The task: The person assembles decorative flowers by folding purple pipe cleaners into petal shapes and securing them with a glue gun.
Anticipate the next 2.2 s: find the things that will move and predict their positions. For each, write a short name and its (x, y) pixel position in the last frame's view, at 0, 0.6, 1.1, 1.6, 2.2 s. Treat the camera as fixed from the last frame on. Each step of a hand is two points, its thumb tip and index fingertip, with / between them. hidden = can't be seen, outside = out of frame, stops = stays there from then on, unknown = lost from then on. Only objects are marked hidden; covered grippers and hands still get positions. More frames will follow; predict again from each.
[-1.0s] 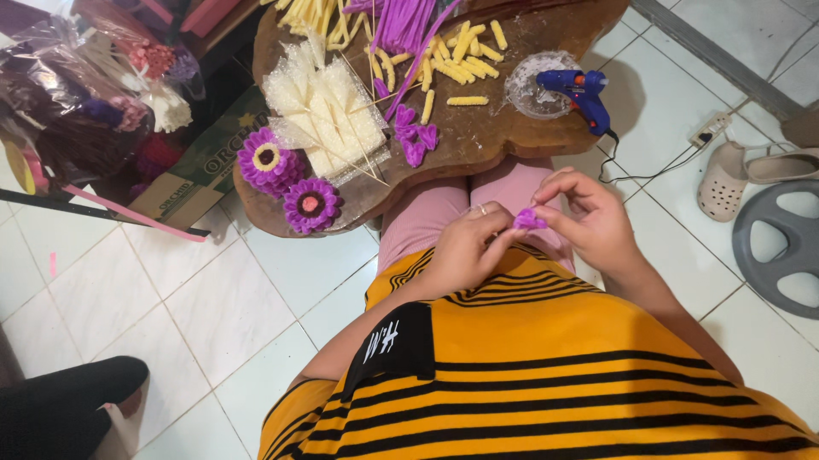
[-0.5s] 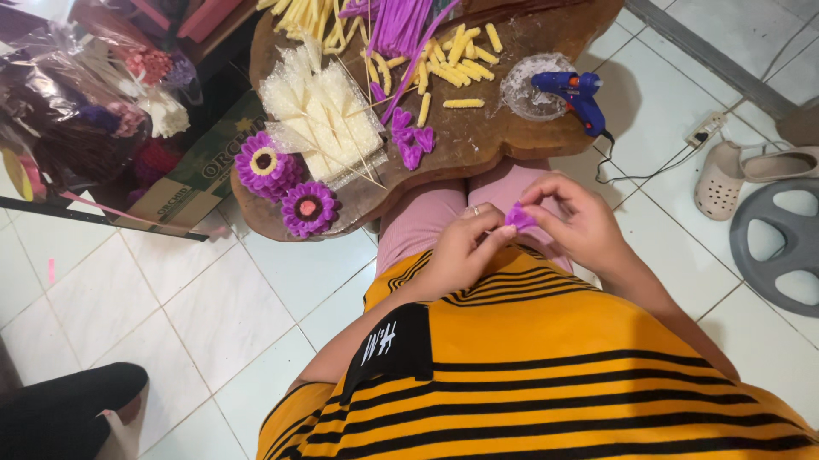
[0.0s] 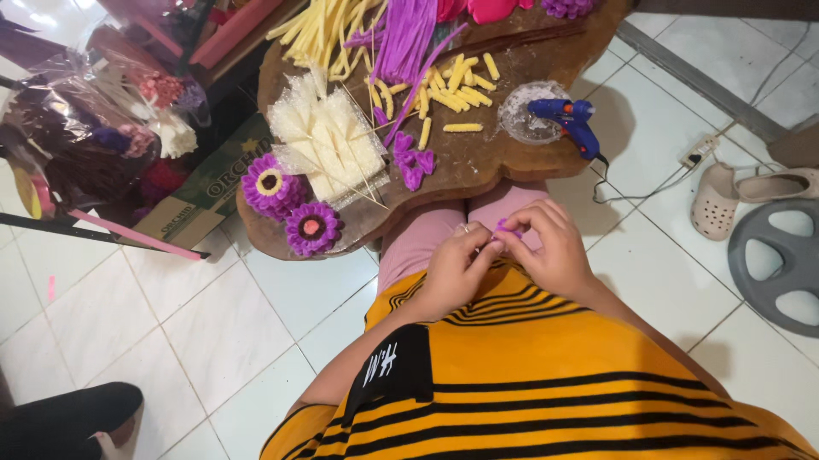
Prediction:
folded purple pipe cleaner petal: (507, 231) (464, 178) (392, 141) stops
left hand: (501, 245)/(489, 258) (470, 228)/(469, 246) (466, 241)/(466, 241) (481, 205)/(479, 189) (530, 236)/(528, 220)
right hand: (496, 233)/(506, 226) (471, 179)/(476, 173) (409, 144)/(417, 132) (524, 190)/(516, 200) (556, 228)/(544, 225)

